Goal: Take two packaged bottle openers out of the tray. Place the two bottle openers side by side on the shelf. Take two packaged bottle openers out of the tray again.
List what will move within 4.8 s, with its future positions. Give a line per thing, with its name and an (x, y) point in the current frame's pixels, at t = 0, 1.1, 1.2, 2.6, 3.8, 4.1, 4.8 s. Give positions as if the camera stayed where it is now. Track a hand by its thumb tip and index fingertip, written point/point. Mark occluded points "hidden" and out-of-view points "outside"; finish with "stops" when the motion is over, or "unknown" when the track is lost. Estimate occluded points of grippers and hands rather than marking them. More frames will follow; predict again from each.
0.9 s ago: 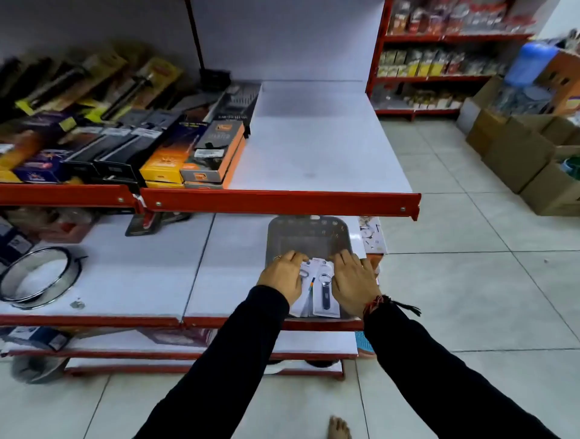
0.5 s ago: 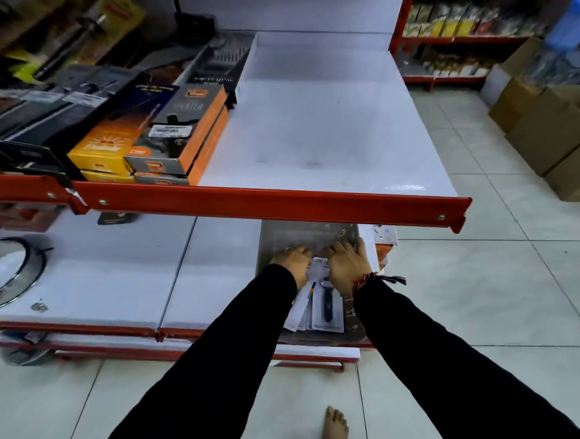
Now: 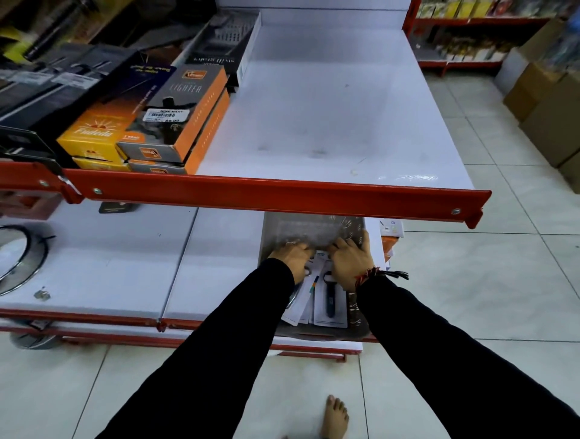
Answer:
packaged dark bottle opener with tapered handle: (298, 297) (269, 340) (259, 338) (260, 152) (252, 142) stops
packaged dark bottle opener with straight handle: (331, 294) (355, 322) (362, 317) (310, 151) stops
left hand: (301, 267)/(311, 251) (263, 237)/(273, 224) (248, 213)/(260, 195) (256, 118)/(261, 107) (293, 268)/(299, 249) (302, 267)/(303, 247) (293, 247)/(295, 240)
right hand: (330, 269)/(329, 252) (383, 261)/(360, 225) (390, 242)/(369, 203) (322, 114)/(307, 93) (337, 270)/(326, 251) (327, 267)/(320, 246) (331, 248)/(332, 244)

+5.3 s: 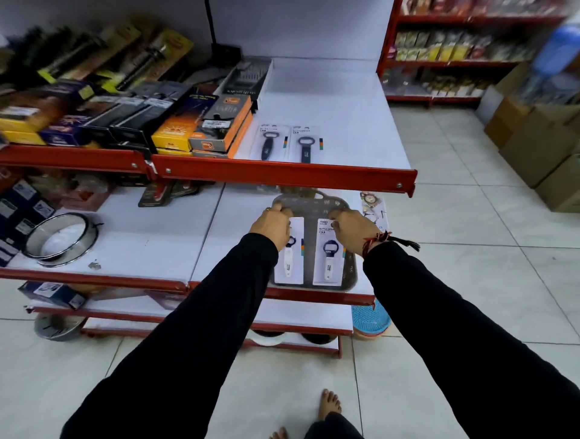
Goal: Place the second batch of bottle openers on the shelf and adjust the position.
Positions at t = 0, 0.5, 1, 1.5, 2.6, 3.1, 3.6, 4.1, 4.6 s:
packaged white bottle opener with tapered handle: (289, 253) (305, 212) (346, 102) (345, 140) hidden hidden (343, 149) stops
packaged white bottle opener with straight handle: (329, 254) (380, 223) (422, 74) (409, 109) (334, 51) (334, 51) (334, 51) (367, 60) (370, 48)
left hand: (280, 224)/(287, 217) (300, 156)/(306, 149) (337, 62)/(337, 49) (343, 117)/(344, 107) (263, 144)/(274, 135) (273, 144)/(276, 135) (339, 142)/(333, 123) (349, 155)/(342, 136) (349, 156)/(343, 136)
right hand: (340, 223)/(331, 221) (386, 153)/(373, 149) (413, 49)/(407, 45) (387, 112)/(378, 117) (311, 154)/(309, 134) (295, 142)/(292, 126) (366, 134)/(363, 124) (378, 155)/(369, 139) (372, 151)/(367, 141)

